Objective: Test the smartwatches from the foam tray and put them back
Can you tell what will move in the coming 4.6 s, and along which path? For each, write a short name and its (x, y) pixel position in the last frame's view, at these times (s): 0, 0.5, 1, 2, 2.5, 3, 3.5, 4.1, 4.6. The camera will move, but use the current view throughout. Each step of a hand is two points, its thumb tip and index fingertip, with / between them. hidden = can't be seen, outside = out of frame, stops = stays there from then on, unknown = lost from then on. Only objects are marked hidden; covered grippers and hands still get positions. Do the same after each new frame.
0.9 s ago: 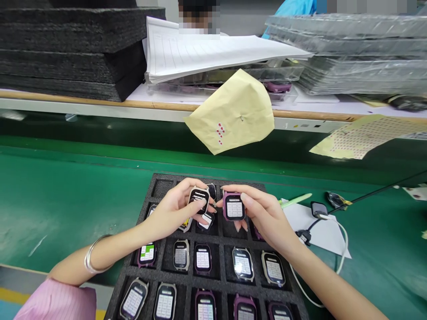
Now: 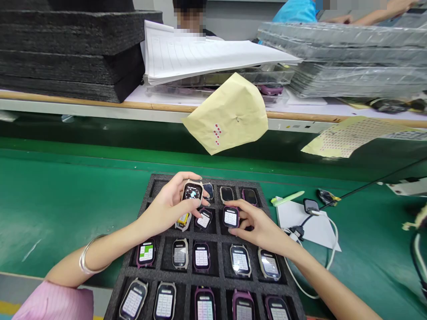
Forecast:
silver smartwatch: (193, 193) (193, 194) (190, 197) (190, 200) (188, 201) (187, 202) (188, 203) (187, 203) (193, 197)
purple smartwatch: (250, 196) (251, 197) (246, 190) (227, 193) (226, 196) (224, 199) (222, 200) (223, 201) (221, 197)
left hand: (203, 199)/(201, 180) (205, 207)/(202, 184) (201, 202)/(199, 192) (200, 205)/(200, 195) (196, 207)/(196, 197) (195, 206)/(195, 197) (196, 208)/(195, 199) (196, 206)/(195, 198) (207, 202)/(202, 191)
right hand: (229, 227)/(222, 205) (251, 195)/(247, 193) (242, 187)/(240, 188) (234, 190)/(217, 175) (234, 195)/(219, 179) (233, 197)/(218, 182) (232, 200)/(217, 184) (231, 199)/(216, 185) (228, 196)/(212, 182)

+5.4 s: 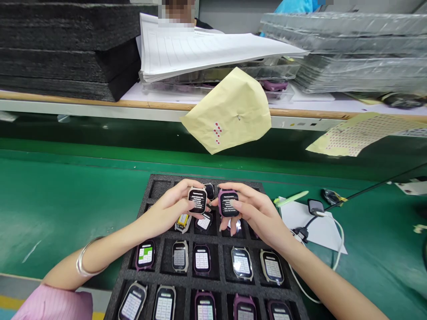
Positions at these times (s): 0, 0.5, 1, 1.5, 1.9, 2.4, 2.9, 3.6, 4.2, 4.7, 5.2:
silver smartwatch: (197, 200) (195, 198) (191, 200) (191, 203) (166, 180) (158, 189) stops
purple smartwatch: (228, 203) (227, 208) (244, 205) (255, 197) stops
silver smartwatch: hidden hidden (226, 196) (226, 196) (226, 196) (225, 198) (232, 185) (229, 197) (221, 204) (223, 211) (223, 221)
silver smartwatch: hidden hidden hidden hidden (183, 191) (183, 191) (186, 188) (188, 193) (187, 204) (192, 206) (192, 211)
left hand: (197, 202)/(205, 189) (198, 200)/(204, 185) (204, 199)/(204, 189) (200, 197)/(204, 187) (171, 189)/(172, 170) (172, 195)/(171, 181) (189, 189)/(186, 190) (202, 198)/(202, 176) (195, 207)/(202, 185) (200, 211)/(206, 189) (198, 217)/(207, 194)
right hand: (229, 199)/(218, 185) (226, 212)/(217, 185) (241, 214)/(236, 186) (252, 199)/(248, 182) (230, 197)/(226, 191) (223, 198)/(226, 200) (231, 177)/(224, 167) (238, 196)/(224, 175) (232, 203)/(216, 181) (235, 213)/(217, 187) (237, 225)/(218, 197)

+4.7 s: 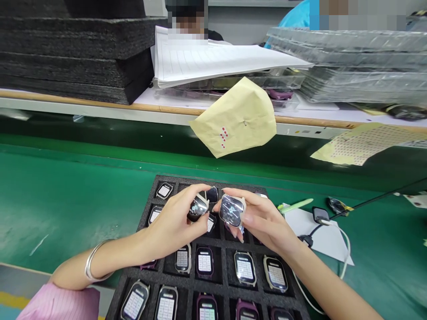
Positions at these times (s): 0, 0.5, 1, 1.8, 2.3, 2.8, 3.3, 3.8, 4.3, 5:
silver smartwatch: (232, 211) (233, 219) (235, 222) (236, 218) (238, 221) (234, 203) (235, 203) (236, 207) (238, 211) (238, 194)
silver smartwatch: (198, 207) (198, 212) (198, 213) (198, 212) (196, 209) (202, 198) (205, 200) (205, 202) (204, 207) (197, 197)
left hand: (205, 213)/(213, 191) (204, 218)/(214, 196) (202, 221)/(213, 200) (202, 219)/(212, 197) (203, 216)/(211, 197) (206, 210)/(210, 180) (206, 208)/(215, 184) (208, 210)/(215, 188) (213, 209)/(215, 193) (202, 210)/(206, 183)
right hand: (242, 214)/(224, 189) (244, 226)/(225, 198) (247, 232)/(227, 204) (244, 225)/(225, 199) (245, 229)/(223, 200) (239, 198)/(224, 184) (235, 204)/(224, 182) (231, 207)/(223, 186) (236, 225)/(226, 187) (233, 200)/(230, 188)

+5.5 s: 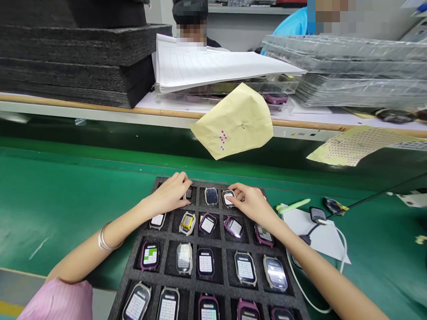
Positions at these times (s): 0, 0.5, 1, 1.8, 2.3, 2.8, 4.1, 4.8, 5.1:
silver smartwatch: (188, 192) (185, 192) (187, 192) (189, 196) (189, 204) (196, 191) (191, 186) (194, 194) (193, 192)
silver smartwatch: (211, 196) (209, 199) (222, 195) (224, 196) (238, 213) (250, 206) (242, 210) (250, 212) (250, 211)
left hand: (188, 200)/(191, 189) (180, 192)/(183, 185) (191, 194)/(185, 193) (192, 188)/(189, 197) (193, 202)/(189, 205) (201, 184)/(198, 186) (194, 174)/(200, 180) (200, 182)/(203, 190) (198, 180)/(201, 186)
right hand: (229, 195)/(227, 191) (206, 197)/(205, 190) (213, 190)/(218, 194) (214, 191)/(219, 195) (216, 225)/(213, 205) (243, 199)/(219, 184) (251, 212)/(231, 191) (255, 217)/(233, 194) (256, 216)/(233, 194)

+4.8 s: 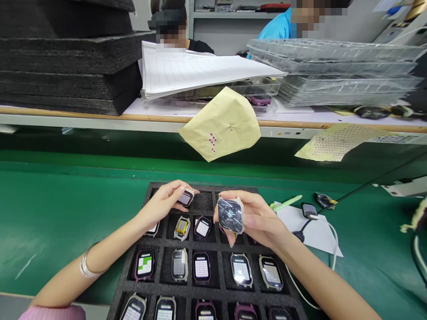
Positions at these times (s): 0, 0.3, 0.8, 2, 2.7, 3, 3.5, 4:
silver smartwatch: (185, 197) (185, 196) (187, 197) (190, 205) (188, 206) (185, 207) (186, 210) (188, 219)
silver smartwatch: (230, 214) (231, 214) (231, 215) (219, 208) (222, 208) (221, 209) (226, 214) (242, 248)
left hand: (191, 185)/(195, 193) (189, 183)/(193, 189) (186, 181)/(195, 188) (192, 198)/(199, 194) (194, 207)/(199, 194) (193, 200)/(197, 196) (188, 212)/(196, 195) (197, 217)/(202, 204)
right hand: (242, 218)/(221, 196) (242, 217)/(221, 196) (245, 219)/(220, 196) (217, 209)/(209, 188) (217, 202)/(210, 189) (223, 200)/(210, 188) (224, 212)/(215, 189) (250, 256)/(223, 200)

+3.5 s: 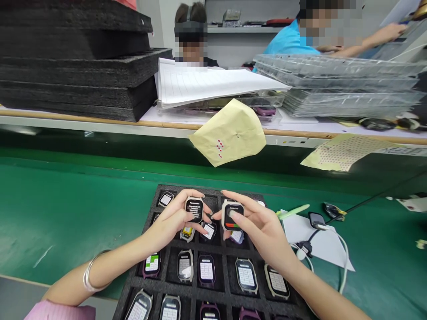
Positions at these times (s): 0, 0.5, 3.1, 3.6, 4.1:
silver smartwatch: (194, 210) (197, 217) hidden hidden (178, 209)
silver smartwatch: (233, 215) (248, 244) hidden hidden (248, 206)
left hand: (196, 212)/(204, 197) (205, 216)/(211, 204) unknown
right hand: (231, 213)/(222, 191) (256, 250)/(231, 201) unknown

